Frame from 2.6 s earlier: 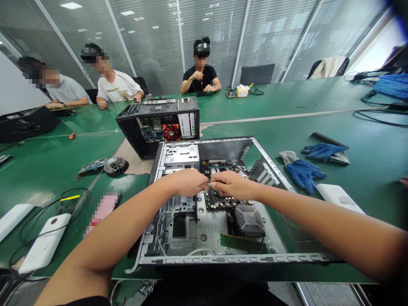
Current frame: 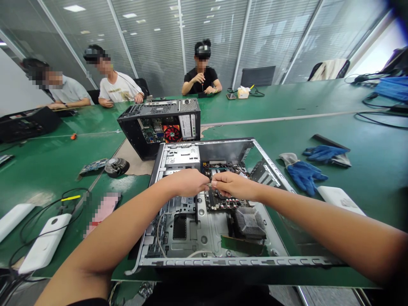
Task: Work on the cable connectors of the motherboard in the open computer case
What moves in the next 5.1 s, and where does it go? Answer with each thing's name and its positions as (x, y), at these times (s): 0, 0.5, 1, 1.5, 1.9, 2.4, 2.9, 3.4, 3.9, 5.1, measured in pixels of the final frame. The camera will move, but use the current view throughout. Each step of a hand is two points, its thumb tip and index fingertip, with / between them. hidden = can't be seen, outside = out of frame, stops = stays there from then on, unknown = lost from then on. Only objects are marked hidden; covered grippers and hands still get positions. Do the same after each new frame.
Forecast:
thin white cable bundle with connector: (210, 184) (210, 184) (210, 184) (210, 185) (209, 183) (209, 188) (208, 192) (208, 192) (206, 190) (208, 194)
left hand: (208, 188)/(200, 190) (207, 187)/(201, 190) (207, 188)/(201, 190) (209, 188)/(201, 190) (211, 188)/(210, 186) (205, 192)/(201, 199) (199, 197)/(202, 204) (201, 194)/(198, 201) (201, 193)/(198, 199) (201, 197)/(198, 203)
right hand: (211, 185)/(217, 190) (210, 184)/(216, 191) (210, 185)/(216, 192) (213, 185)/(215, 190) (216, 184)/(211, 186) (211, 192)/(212, 191) (212, 196)/(216, 196) (210, 194)/(217, 197) (209, 191)/(218, 196) (211, 199)/(215, 200)

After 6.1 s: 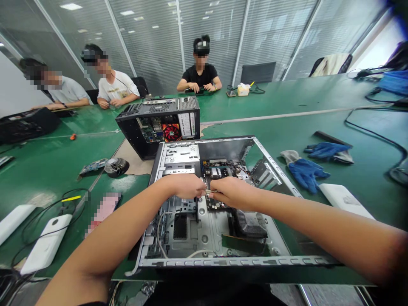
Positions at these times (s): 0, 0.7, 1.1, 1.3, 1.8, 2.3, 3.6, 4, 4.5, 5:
thin white cable bundle with connector: (208, 191) (207, 189) (206, 188) (206, 189) (206, 190) (205, 183) (202, 184) stops
left hand: (202, 194)/(197, 199) (202, 191)/(195, 196) (201, 190)/(196, 196) (201, 190)/(195, 197) (201, 191)/(196, 197) (200, 187)/(196, 193) (198, 187)/(191, 191) (200, 189)/(192, 193) stops
right hand: (210, 195)/(216, 196) (207, 190)/(220, 198) (207, 191)/(219, 199) (207, 191)/(219, 199) (208, 193)/(219, 197) (208, 185)/(214, 189) (206, 187)/(210, 190) stops

